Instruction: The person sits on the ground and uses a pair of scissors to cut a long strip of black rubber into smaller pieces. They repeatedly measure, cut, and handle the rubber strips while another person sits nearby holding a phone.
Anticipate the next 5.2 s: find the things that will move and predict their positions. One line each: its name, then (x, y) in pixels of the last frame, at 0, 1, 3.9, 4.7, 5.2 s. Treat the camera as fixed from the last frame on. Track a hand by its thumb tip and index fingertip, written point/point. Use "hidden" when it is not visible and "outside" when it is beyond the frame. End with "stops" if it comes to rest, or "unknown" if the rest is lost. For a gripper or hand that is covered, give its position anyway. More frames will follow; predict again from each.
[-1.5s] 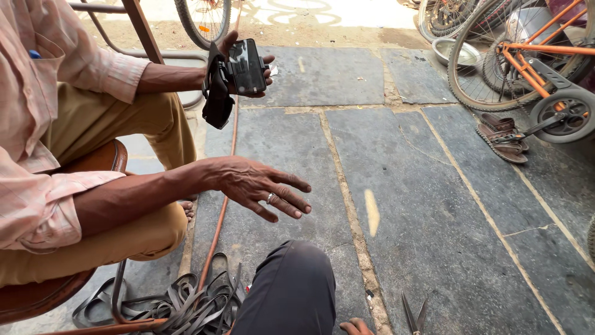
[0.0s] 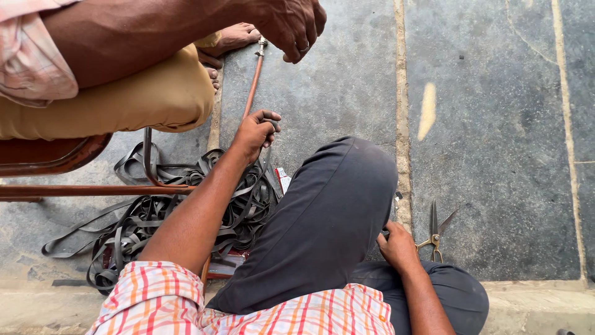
long black rubber strip: (271, 124) (349, 139) (407, 229) (462, 200) (445, 198)
left hand: (272, 128)/(277, 118) (336, 141)/(337, 128) (395, 131)/(396, 132) (465, 185)/(482, 168) (460, 197)/(470, 196)

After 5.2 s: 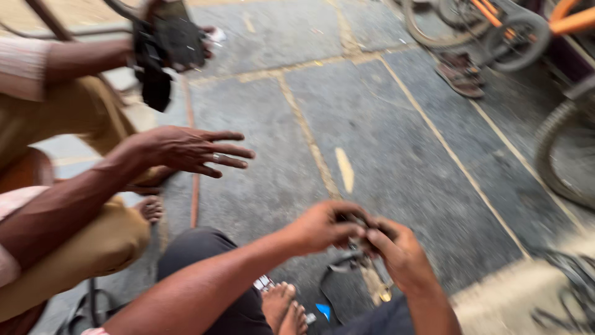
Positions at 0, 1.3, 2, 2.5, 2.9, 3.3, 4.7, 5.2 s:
long black rubber strip: (358, 233) (338, 223) (349, 223) (381, 220) (390, 221) (388, 223) (346, 208) (334, 213)
left hand: (363, 229)/(371, 224) (330, 183)/(332, 187) (339, 203)/(338, 197) (325, 194)/(329, 188) (322, 193)/(327, 190) (314, 207)/(317, 205) (335, 188)/(334, 160) (319, 172)/(320, 157)
right hand: (373, 232)/(360, 227) (345, 249)/(340, 225) (364, 239)/(356, 223) (434, 254)/(432, 238) (434, 250)/(442, 241) (431, 244)/(439, 235) (355, 247)/(347, 236) (350, 265)/(339, 240)

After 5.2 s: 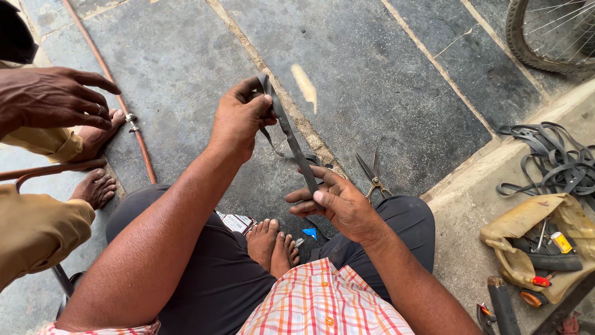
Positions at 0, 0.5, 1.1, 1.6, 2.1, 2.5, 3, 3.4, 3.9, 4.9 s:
metal scissors with brass handles: (376, 181) (376, 181) (376, 181) (376, 181) (376, 181) (376, 181) (376, 181) (376, 181) (376, 181) (402, 145)
long black rubber strip: (293, 142) (300, 149) (313, 152) (315, 154) (322, 168) (321, 165) (308, 145) (283, 143) (330, 119) (283, 106)
left hand: (267, 98)/(266, 80) (283, 99)/(274, 92) (310, 138)/(311, 113) (311, 147)/(317, 113) (317, 151)/(314, 157) (316, 158)/(315, 159) (301, 181)/(298, 171) (293, 219)/(278, 214) (322, 115)/(315, 68) (296, 116)/(277, 72)
right hand: (317, 193)/(304, 169) (316, 181)/(303, 151) (325, 151)/(315, 153) (328, 153)/(321, 157) (331, 146)/(324, 150) (330, 146)/(319, 145) (433, 198)/(434, 193) (502, 313)/(507, 311) (461, 246)/(464, 244) (394, 150)/(406, 145)

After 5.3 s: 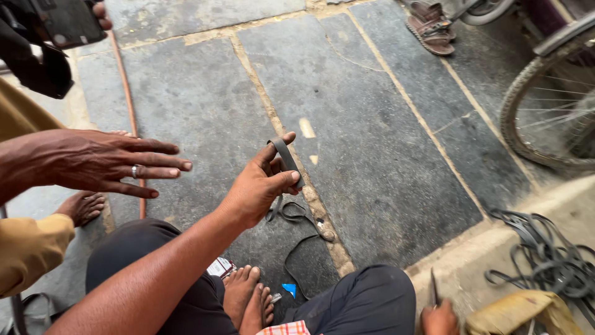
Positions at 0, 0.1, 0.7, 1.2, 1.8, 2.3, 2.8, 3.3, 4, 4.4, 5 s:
metal scissors with brass handles: (435, 300) (431, 317) outside (430, 333) (317, 249) (318, 243) (323, 244) (351, 224) (330, 243) (329, 251) (330, 252)
long black rubber strip: (288, 162) (289, 166) (290, 174) (292, 176) (297, 187) (298, 185) (297, 184) (304, 190) stops
left hand: (297, 177)/(292, 139) (297, 180)/(296, 142) (296, 186)/(296, 148) (297, 189)/(298, 150) (300, 202)/(302, 159) (303, 203)/(305, 158) (302, 202)/(303, 158) (310, 212)/(312, 164) (308, 205)/(310, 163) stops
right hand: (429, 301)/(442, 297) (423, 320)/(441, 310) outside/(433, 333) outside/(436, 334) (294, 283)/(325, 248) (289, 271)/(321, 238) (304, 263)/(326, 244) (319, 243)/(335, 223) (310, 268)/(336, 246) (306, 274)/(334, 247) (311, 268)/(333, 249)

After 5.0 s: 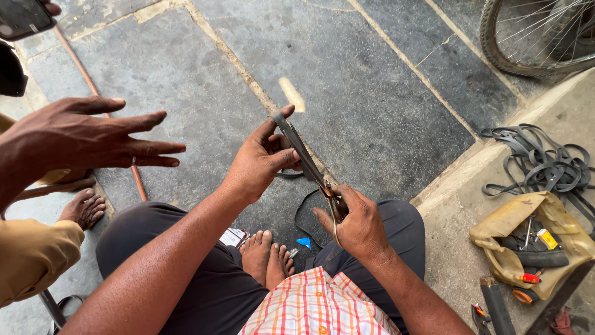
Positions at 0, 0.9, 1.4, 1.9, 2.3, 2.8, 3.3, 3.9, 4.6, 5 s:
long black rubber strip: (293, 141) (296, 150) stops
left hand: (297, 151)/(290, 110) (301, 160)/(296, 116) (299, 156)/(299, 121) (302, 160)/(299, 122) (305, 168)/(304, 127) (303, 158)/(305, 128) (302, 159)/(303, 125) (303, 159)/(301, 123) (305, 163)/(303, 123) (299, 157)/(301, 123)
right hand: (314, 212)/(331, 191) (314, 216)/(330, 197) (317, 219)/(332, 200) (320, 216)/(330, 203) (314, 221)/(331, 197) (315, 219)/(331, 198) (311, 223)/(330, 199) (316, 220)/(330, 202) stops

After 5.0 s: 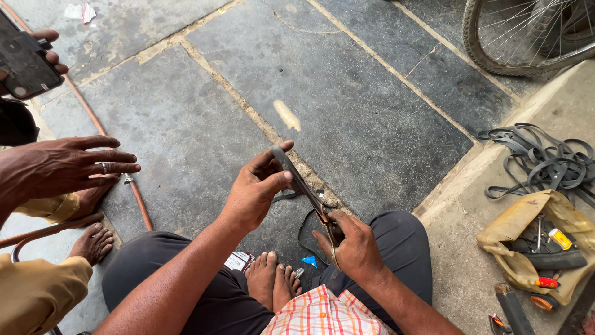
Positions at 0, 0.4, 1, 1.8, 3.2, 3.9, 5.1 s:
metal scissors with brass handles: (324, 216) (321, 214) (321, 216) (323, 214) (325, 215) (332, 196) (341, 212)
long black rubber strip: (289, 169) (292, 170) (284, 169) (291, 172) (284, 171) (295, 180) (288, 181)
left hand: (290, 176)/(289, 144) (297, 183)/(294, 147) (291, 178)/(290, 146) (294, 181)/(294, 149) (290, 175)/(285, 140) (291, 174)/(283, 137) (270, 157)/(262, 123)
right hand: (314, 235)/(325, 219) (309, 236)/(325, 214) (311, 237)/(325, 216) (312, 236)/(326, 216) (314, 231)/(326, 216) (317, 224)/(320, 200) (330, 233)/(336, 214)

